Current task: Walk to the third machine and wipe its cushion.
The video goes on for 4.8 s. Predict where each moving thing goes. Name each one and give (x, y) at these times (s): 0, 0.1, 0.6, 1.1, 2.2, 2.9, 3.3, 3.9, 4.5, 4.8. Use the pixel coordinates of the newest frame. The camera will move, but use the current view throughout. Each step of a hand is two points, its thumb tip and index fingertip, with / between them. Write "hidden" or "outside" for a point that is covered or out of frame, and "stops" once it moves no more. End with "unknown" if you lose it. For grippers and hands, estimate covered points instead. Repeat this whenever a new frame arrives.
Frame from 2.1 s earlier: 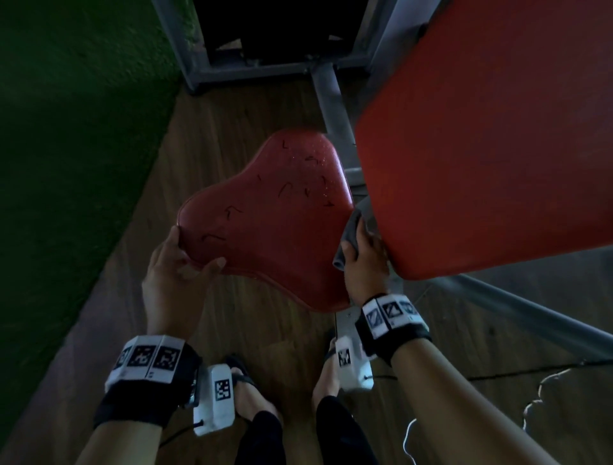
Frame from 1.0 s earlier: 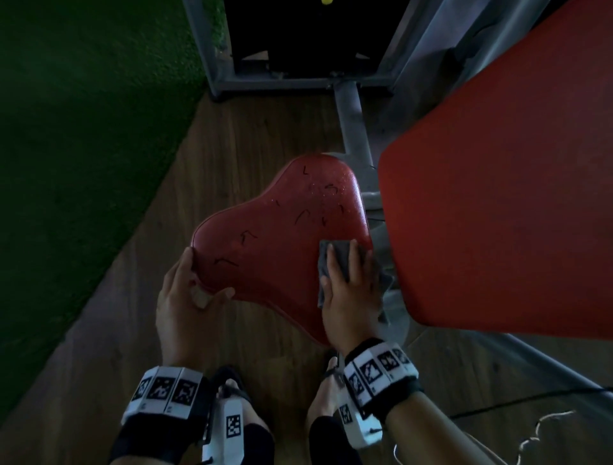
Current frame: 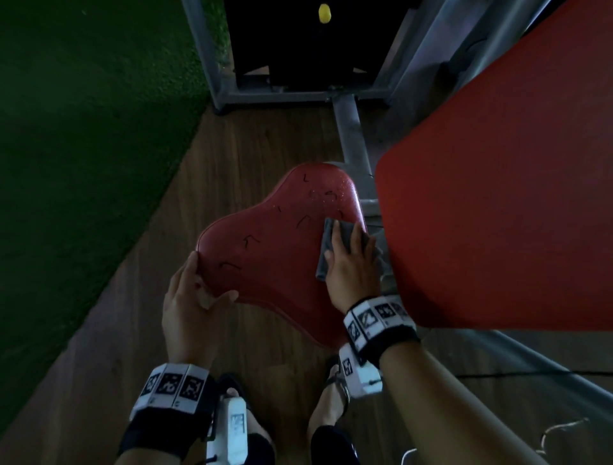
grey cleaning cloth: (340, 244) (344, 226) (337, 210) (333, 195) (323, 168) (348, 189) (345, 185) (364, 293) (315, 235) (308, 236)
right hand: (331, 249)/(338, 221) (338, 232)/(346, 207) (328, 214)/(331, 187) (325, 202)/(331, 177) (320, 164)/(329, 155) (345, 186)/(359, 174) (344, 181)/(359, 166) (362, 288)/(386, 270) (301, 232)/(311, 209) (294, 237)/(304, 213)

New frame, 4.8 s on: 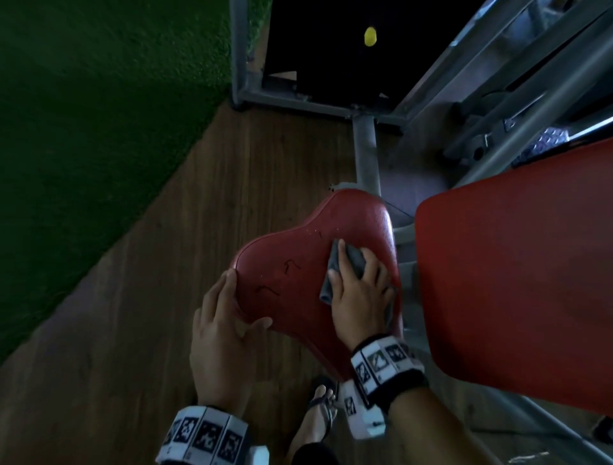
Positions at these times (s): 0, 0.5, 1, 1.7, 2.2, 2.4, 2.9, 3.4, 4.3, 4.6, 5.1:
grey cleaning cloth: (346, 269) (348, 256) (349, 227) (349, 200) (344, 206) (332, 210) (315, 217) (296, 231) (332, 308) (324, 289) (321, 248)
right hand: (334, 269)/(342, 244) (320, 257)/(322, 226) (324, 233)/(322, 202) (339, 186)/(330, 188) (312, 208)/(300, 207) (302, 220)/(290, 218) (279, 222)/(268, 224) (266, 236)/(248, 229) (314, 326)/(298, 287) (299, 302)/(287, 267) (282, 237)/(277, 212)

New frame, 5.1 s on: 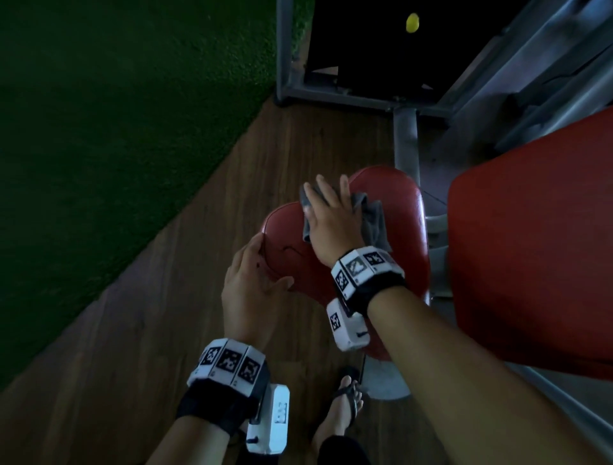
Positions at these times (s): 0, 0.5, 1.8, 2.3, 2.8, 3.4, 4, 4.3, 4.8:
grey cleaning cloth: (347, 218) (337, 262) (307, 232) (279, 250) (279, 250) (279, 239) (295, 265) (281, 253) (284, 253)
left hand: (293, 280)/(262, 234) (281, 273)/(262, 234) (334, 249)/(338, 211) (289, 259)/(261, 226) (285, 251)/(254, 225) (289, 238)/(250, 213) (317, 264)/(265, 249) (297, 252)/(247, 238) (302, 257)/(255, 235)
right hand: (309, 204)/(307, 182) (303, 277)/(288, 233) (384, 280)/(414, 258) (381, 279)/(413, 255) (381, 278)/(413, 254) (382, 278)/(416, 252) (411, 323)/(431, 285) (413, 330)/(432, 291) (404, 326)/(428, 291)

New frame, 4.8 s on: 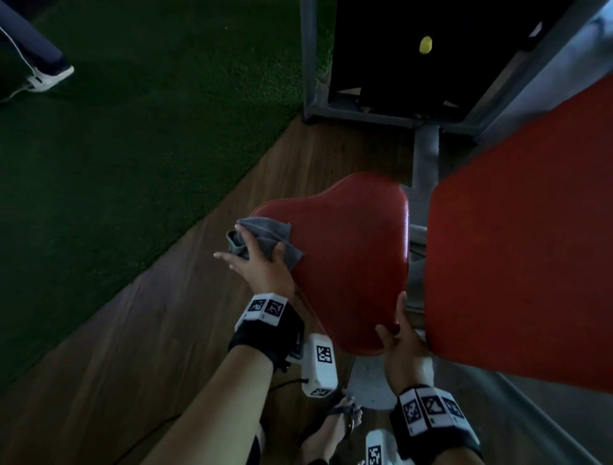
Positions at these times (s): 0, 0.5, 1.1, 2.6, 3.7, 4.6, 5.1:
grey cleaning cloth: (264, 241) (277, 257) (292, 268) (320, 296) (318, 275) (337, 253) (330, 259)
left hand: (280, 246)/(240, 223) (296, 261)/(254, 232) (308, 270)/(266, 245) (333, 308)/(320, 277) (333, 286)/(345, 254) (364, 270)/(367, 229) (286, 254)/(296, 199)
right hand: (375, 324)/(399, 290) (379, 324)/(404, 290) (380, 324)/(406, 291) (382, 328)/(405, 292) (379, 324)/(407, 294) (360, 314)/(391, 288) (359, 299)/(409, 298)

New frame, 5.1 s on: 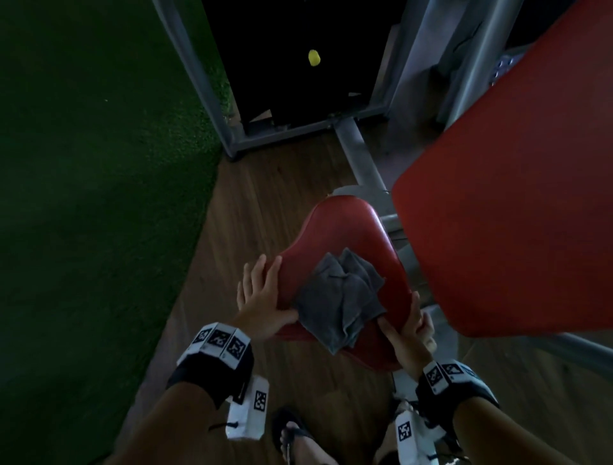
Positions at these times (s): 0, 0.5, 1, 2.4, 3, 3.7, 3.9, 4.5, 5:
grey cleaning cloth: (338, 298) (338, 298) (338, 298) (346, 326) (371, 339) (370, 343) (366, 341) (385, 311) (393, 306)
left hand: (297, 313)/(280, 256) (307, 321)/(281, 258) (306, 320)/(281, 256) (301, 322)/(279, 260) (305, 327)/(281, 260) stops
right hand: (379, 317)/(417, 292) (378, 317)/(418, 291) (377, 316)/(418, 291) (342, 320)/(367, 300) (376, 317)/(393, 294) (373, 343)/(385, 297) (366, 331)/(366, 294) (391, 348)/(386, 331) (386, 305)/(390, 304)

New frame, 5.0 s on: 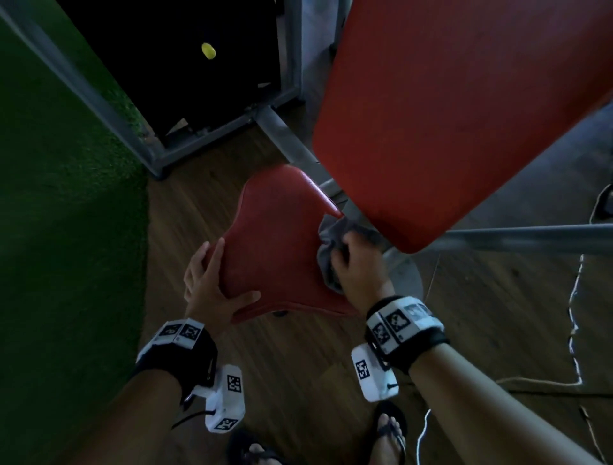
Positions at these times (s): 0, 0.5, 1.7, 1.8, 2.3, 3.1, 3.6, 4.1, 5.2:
grey cleaning cloth: (340, 247) (328, 239) (325, 267) (321, 270) (358, 287) (392, 291) (391, 298) (375, 298) (358, 279)
right hand: (333, 248)/(337, 246) (365, 224)/(354, 215) (349, 277)/(339, 247) (347, 283)/(334, 261) (366, 265)/(379, 263) (411, 264)/(411, 261) (393, 285)/(390, 284) (370, 292)/(390, 284) (370, 270)/(375, 266)

